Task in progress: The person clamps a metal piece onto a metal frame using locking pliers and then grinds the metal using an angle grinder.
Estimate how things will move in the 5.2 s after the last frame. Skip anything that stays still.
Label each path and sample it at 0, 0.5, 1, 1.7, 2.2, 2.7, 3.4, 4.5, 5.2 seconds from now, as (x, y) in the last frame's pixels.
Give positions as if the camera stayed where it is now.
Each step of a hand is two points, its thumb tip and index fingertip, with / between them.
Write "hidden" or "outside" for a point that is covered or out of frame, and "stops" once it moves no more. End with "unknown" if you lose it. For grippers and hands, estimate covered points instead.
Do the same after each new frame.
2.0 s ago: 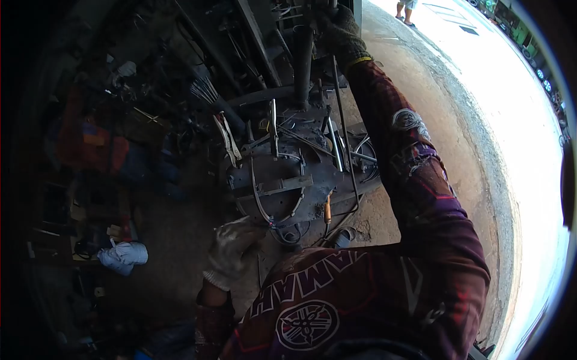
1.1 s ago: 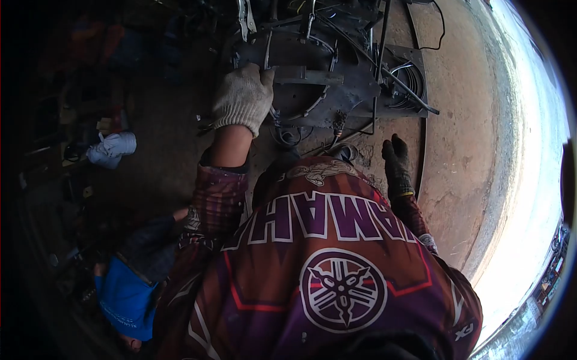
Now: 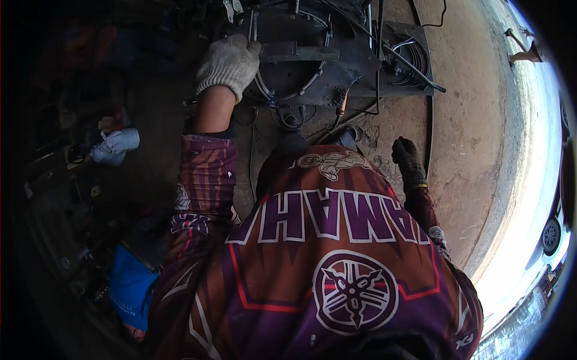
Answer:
silver locking pliers: (191, 107) (192, 107) (194, 102) (199, 109) (206, 104) (203, 103) (199, 107) hidden hidden
left hand: (257, 45)/(248, 48) (258, 42)/(244, 49) (254, 53)/(243, 55) (256, 55)/(246, 60) (258, 70)/(249, 83) (249, 55)/(240, 58) (255, 53)/(246, 61) (238, 71)/(226, 72) (233, 76)/(223, 76)
right hand: (396, 141)/(398, 138) (396, 138)/(398, 135) (385, 146)/(390, 144) (397, 141)/(398, 146) (434, 124)/(434, 130) (436, 121)/(434, 126) (412, 105)/(413, 106) (417, 74)/(417, 74) (422, 66)/(418, 62)

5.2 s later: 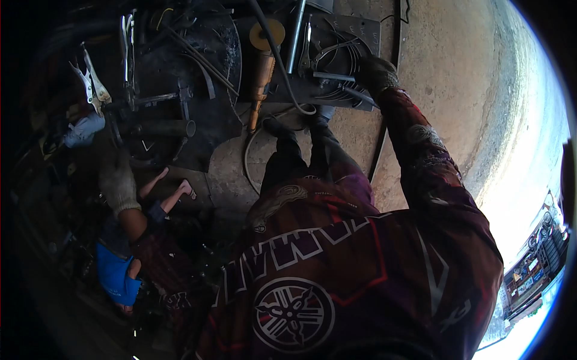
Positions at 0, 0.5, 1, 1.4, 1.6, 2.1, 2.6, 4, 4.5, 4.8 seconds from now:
silver locking pliers: hidden hidden (103, 199) (105, 194) (106, 191) (108, 195) (103, 199) (175, 199) (196, 178) (186, 183)
left hand: (123, 154)/(118, 151) (124, 155)/(120, 153) (124, 155)/(121, 152) (121, 148)/(121, 152) (121, 150)/(120, 152) (101, 210)/(97, 204) (104, 197)/(104, 185) (192, 274)/(186, 267) (186, 253)/(182, 233) (176, 240)/(168, 221)
right hand: (363, 76)/(361, 69) (342, 52)/(340, 39) (335, 47)/(336, 32) (327, 76)/(335, 60) (328, 78)/(335, 61) (313, 93)/(315, 74) (101, 213)/(93, 197) (198, 211)/(202, 185) (224, 193)/(224, 170) (213, 193)/(214, 168)

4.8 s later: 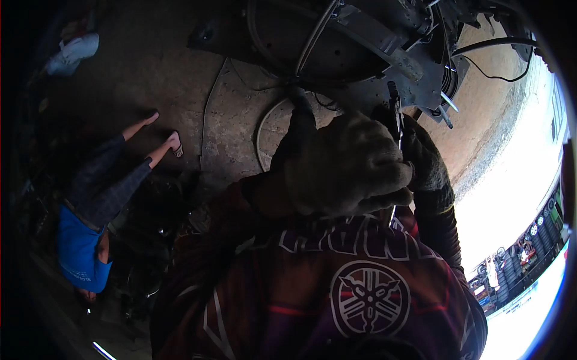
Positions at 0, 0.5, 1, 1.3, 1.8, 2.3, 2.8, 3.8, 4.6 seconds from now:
silver locking pliers: (397, 126) (388, 135) (396, 143) (341, 130) (278, 115) (261, 123) (255, 96) (242, 70) (237, 63)
left hand: (406, 205)/(407, 173) (366, 187)/(365, 162) (369, 181)/(360, 157) (323, 194)/(333, 160) (248, 170)/(273, 141) (249, 153)/(274, 135) (243, 116)/(274, 98) (235, 82)/(261, 97) (240, 80)/(247, 107)
right hand: (393, 149)/(393, 120) (399, 154)/(387, 125) (393, 179)/(403, 129) (297, 175)/(344, 120) (199, 177)/(273, 137) (198, 169)/(264, 135) (190, 150)/(233, 119) (156, 130)/(220, 97) (157, 116)/(211, 94)

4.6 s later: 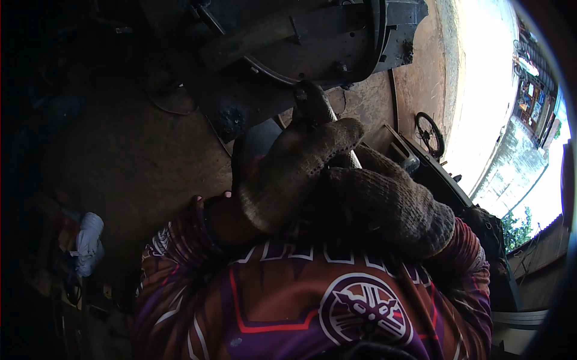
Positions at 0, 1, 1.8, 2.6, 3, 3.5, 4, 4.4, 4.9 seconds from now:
silver locking pliers: (323, 119) (324, 118) (334, 117) (314, 109) (344, 148) (340, 138) (347, 138) (338, 132) (332, 131)
left hand: (343, 130)/(357, 141) (311, 134)/(347, 140) (351, 232)/(353, 146) (354, 191)/(343, 119) (338, 135)/(357, 139) (338, 113)/(350, 130) (344, 126)/(353, 134) (348, 151)/(350, 137) (345, 161)/(354, 134)
right hand: (353, 223)/(327, 159) (348, 232)/(351, 159) (350, 207)/(357, 135) (343, 218)/(343, 173) (359, 247)/(372, 139) (360, 200)/(332, 157) (365, 209)/(344, 153) (365, 204)/(342, 153) (343, 191)/(318, 155)

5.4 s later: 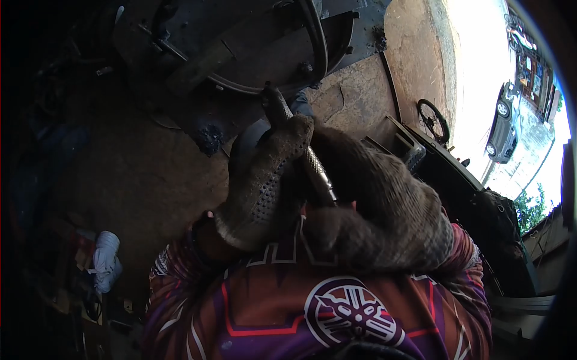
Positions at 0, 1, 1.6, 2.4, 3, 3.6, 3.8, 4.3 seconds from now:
silver locking pliers: (298, 142) (284, 132) (373, 132) (415, 134) (401, 110) (410, 79) (418, 75) (400, 100)
left hand: (297, 161)/(310, 135) (334, 202)/(303, 124) (377, 193)/(373, 156) (245, 99)/(254, 83) (246, 104)/(251, 82) (256, 107)/(250, 90) (261, 106)/(253, 89) (383, 160)/(355, 91)
right hand: (328, 216)/(318, 147) (318, 221)/(292, 153) (390, 245)/(392, 164) (415, 152)/(404, 140) (403, 121)/(394, 116) (414, 87)/(404, 86) (424, 87)/(409, 80) (419, 128)/(391, 102)

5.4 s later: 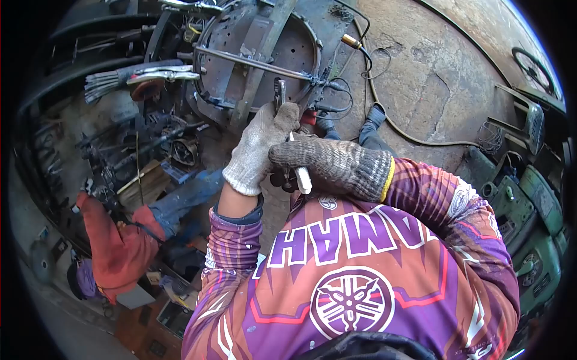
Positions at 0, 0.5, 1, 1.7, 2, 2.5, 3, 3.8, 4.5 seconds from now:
silver locking pliers: (288, 130) (282, 120) (282, 122) (276, 112) (268, 114) (267, 108) (267, 105) (262, 113) (263, 110)
left hand: (289, 110)/(287, 106) (284, 95)/(290, 102) (274, 104)/(270, 91) (263, 69)/(266, 55) (260, 68)/(267, 56) (258, 68)/(268, 58) (261, 124)/(258, 107) (278, 111)/(281, 114) (271, 113)/(279, 105)
right hand: (272, 156)/(265, 163) (266, 131)/(254, 140) (258, 156)/(247, 143) (251, 146)/(244, 138) (243, 147)/(241, 135) (236, 147)/(239, 137) (236, 140)/(235, 133) (245, 170)/(236, 161) (241, 161)/(233, 149)

